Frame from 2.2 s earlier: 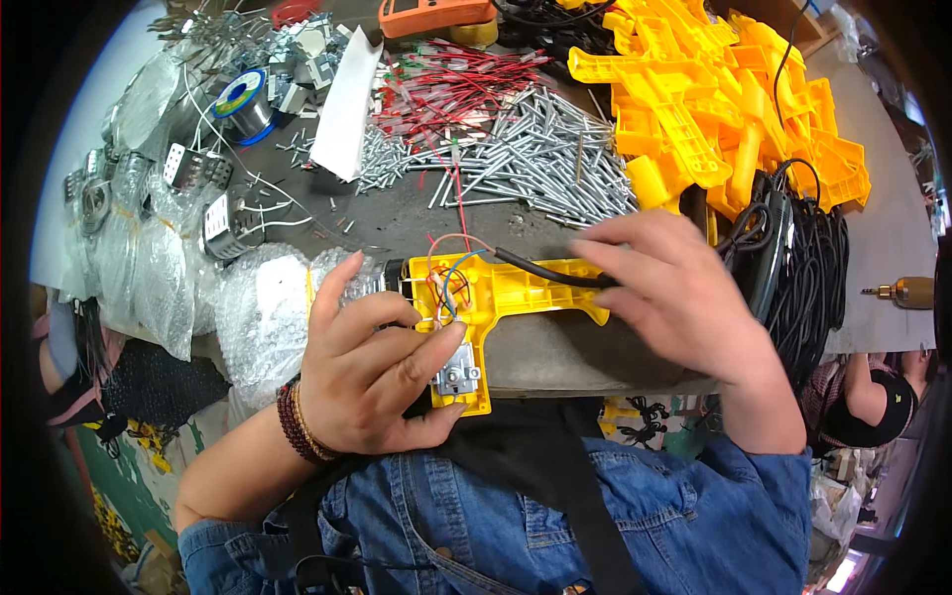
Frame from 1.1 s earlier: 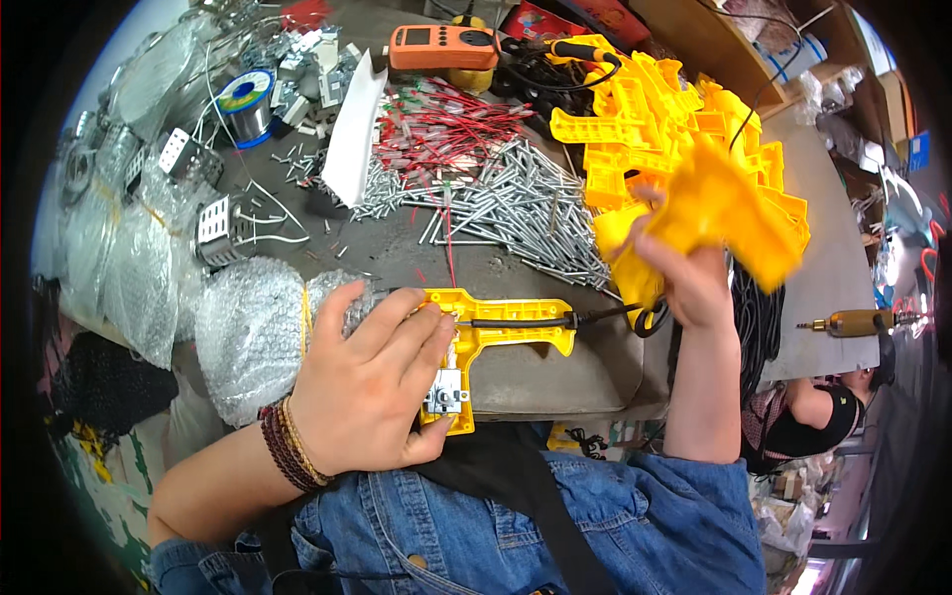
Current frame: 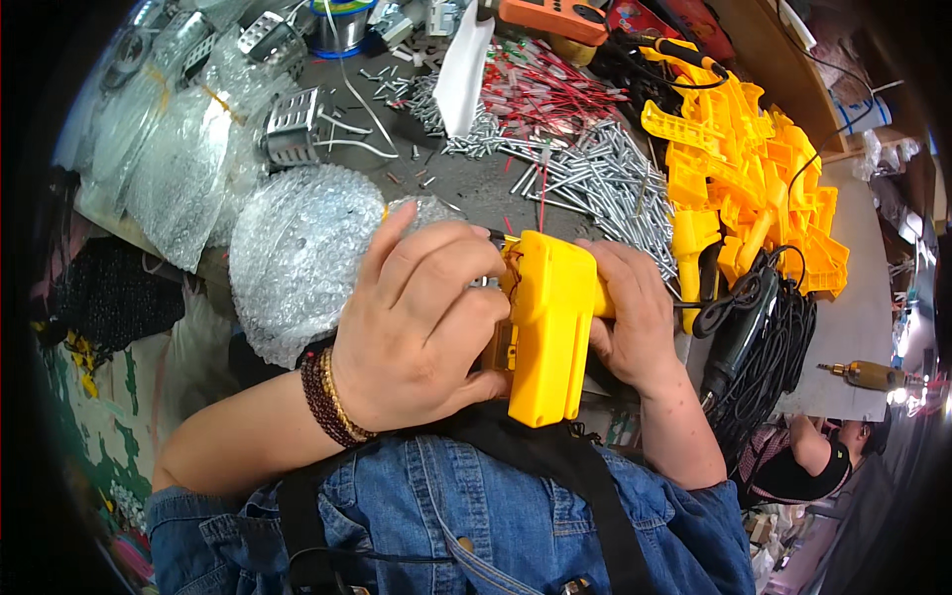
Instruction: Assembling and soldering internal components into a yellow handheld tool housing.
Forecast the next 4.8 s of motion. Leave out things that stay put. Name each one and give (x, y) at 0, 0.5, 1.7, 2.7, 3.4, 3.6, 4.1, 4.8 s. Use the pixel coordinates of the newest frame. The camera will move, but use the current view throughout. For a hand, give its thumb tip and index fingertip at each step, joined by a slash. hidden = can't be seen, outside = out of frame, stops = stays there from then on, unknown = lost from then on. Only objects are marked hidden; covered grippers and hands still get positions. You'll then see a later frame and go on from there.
yellow tool body with bubble-wrapped head: (506, 283) (521, 275) (531, 257) (490, 341) (493, 341) (482, 263) (467, 347) (468, 395)
yellow housing cover half: (553, 305) (586, 301) (591, 299) (539, 310) (532, 308) (534, 303) (532, 284) (568, 296)
left hand: (485, 372)/(496, 312) (490, 373)/(503, 339) (519, 360)/(521, 335) (466, 353)/(544, 256) (505, 286)/(517, 224) (502, 288)/(521, 228) (477, 383)/(575, 306) (567, 356)/(630, 229)
right hand: (556, 328)/(585, 243) (576, 316)/(597, 254) (587, 307)/(602, 255) (537, 414)/(582, 230) (530, 382)/(566, 232) (563, 325)/(569, 249) (546, 308)/(563, 248) (569, 250)/(577, 270)

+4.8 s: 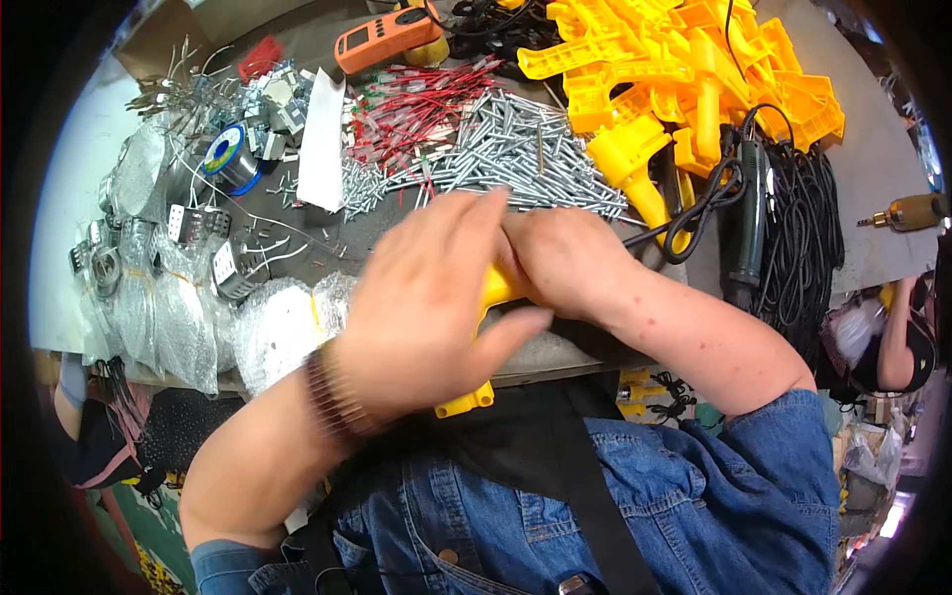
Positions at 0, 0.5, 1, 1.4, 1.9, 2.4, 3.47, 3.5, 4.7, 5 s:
yellow tool body with bubble-wrapped head: (446, 408) (392, 283) (339, 293) (360, 297) (365, 297) (349, 296) (384, 310) stops
yellow housing cover half: (498, 286) (552, 271) (468, 307) (472, 348) (464, 363) (492, 268) (442, 303) stops
small bunch of long silver screws: hidden hidden (509, 205) (513, 226) hidden hidden hidden hidden hidden hidden
left hand: (517, 342)/(506, 199) (545, 296)/(561, 219) (517, 217)/(519, 188) (508, 239)/(512, 214) (505, 235)/(517, 200) (489, 231)/(510, 198) (357, 225)/(345, 205) (352, 235)/(336, 226) (345, 214)/(353, 198) (309, 275)/(314, 262)
right hand: (490, 240)/(521, 249) (572, 181)/(583, 181) (540, 237)/(550, 239) (531, 321)/(523, 307) (528, 315)/(493, 298) (509, 354)/(492, 338) (513, 237)/(498, 215) (486, 219)/(474, 196) (492, 338)/(477, 323) (507, 404)/(479, 394)

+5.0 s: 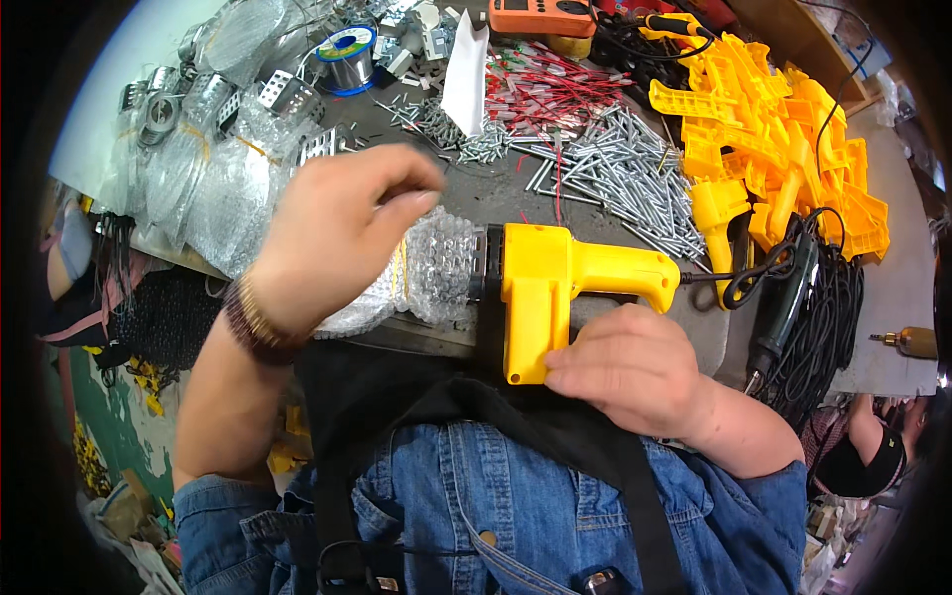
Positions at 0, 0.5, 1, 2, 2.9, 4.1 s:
yellow tool body with bubble-wrapped head: (492, 263) (492, 263) (492, 263) (492, 272) (450, 237) (461, 243)
yellow housing cover half: (543, 278) (543, 278) (543, 278) (546, 276) (623, 276) (618, 283)
black electric screwdriver: (785, 305) (785, 305) (785, 305) (785, 305) (785, 305) (853, 312)
left hand: (418, 200)/(427, 190) (489, 393)/(511, 380) (481, 370)/(511, 348) (531, 220)/(522, 211) (609, 300)/(613, 253) (597, 304)/(643, 260)
right hand: (572, 393)/(557, 375) (595, 358)/(582, 340) (498, 166)/(499, 153) (625, 211)/(622, 192) (664, 237)/(654, 222) (829, 330)/(835, 272)

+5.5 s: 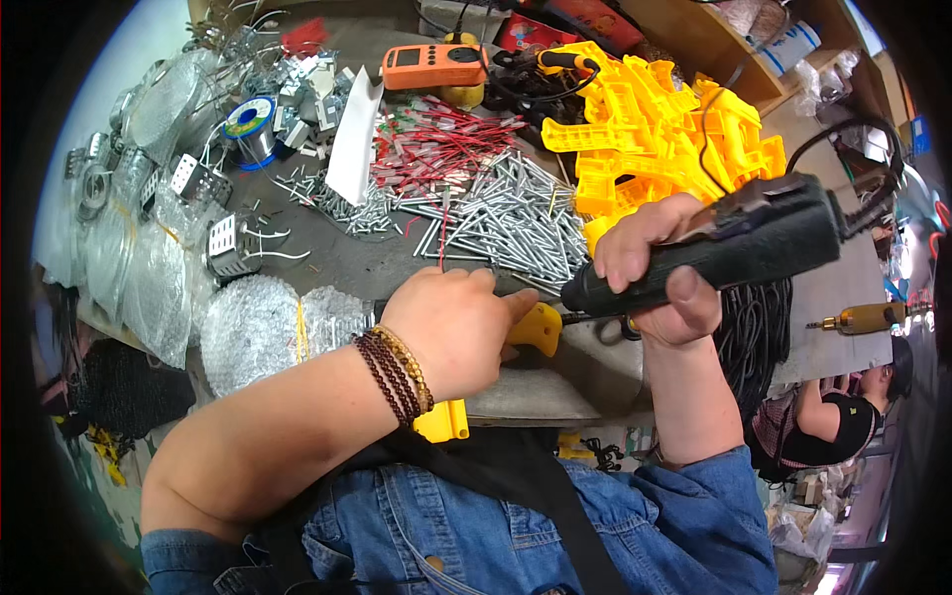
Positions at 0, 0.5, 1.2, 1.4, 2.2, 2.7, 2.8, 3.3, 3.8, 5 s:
yellow tool body with bubble-wrapped head: (364, 317) (367, 317) (382, 285) (390, 281) (397, 279) (395, 276) (396, 270) (339, 310) (383, 331) (392, 329)
yellow housing cover half: (528, 327) (527, 331) (467, 378) (473, 375) (475, 370) (469, 371) (465, 370) (482, 341) (434, 335) (440, 339)
black electric screwdriver: (707, 250) (682, 233) (602, 476) (542, 488) (454, 587) (434, 546) (461, 537) (761, 515) (648, 337) (624, 338)
left hand: (502, 350)/(526, 298) (503, 350)/(527, 297) (511, 312)/(509, 272) (502, 298)/(501, 284) (508, 294)/(502, 283) (513, 293)/(497, 285) (515, 295)/(498, 288) (464, 349)/(484, 284) (391, 365)/(416, 289) (390, 359)/(424, 242)
right hand: (690, 287)/(652, 230) (696, 272)/(642, 220) (683, 545)/(643, 447) (601, 559)/(550, 427) (659, 588)/(574, 557) (550, 585)/(452, 466) (529, 587)/(444, 438) (691, 554)/(668, 498) (693, 334)/(683, 295) (662, 336)/(657, 303)

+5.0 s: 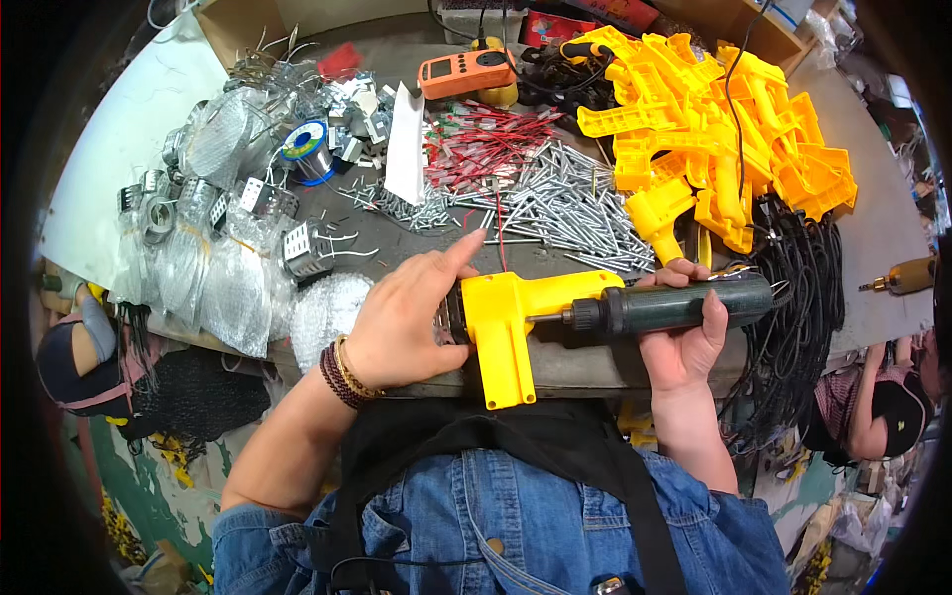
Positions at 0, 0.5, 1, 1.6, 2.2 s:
black electric screwdriver: (672, 306) (670, 311) (667, 312) (672, 318) (673, 279)
left hand: (458, 338)/(481, 229) (459, 345)/(490, 239) (461, 345)/(489, 234) (459, 351)/(495, 235) (454, 357)/(483, 242)
right hand: (710, 303)/(705, 272) (718, 310)/(709, 277) (715, 314)/(706, 281) (717, 329)/(710, 285) (715, 274)/(708, 240)

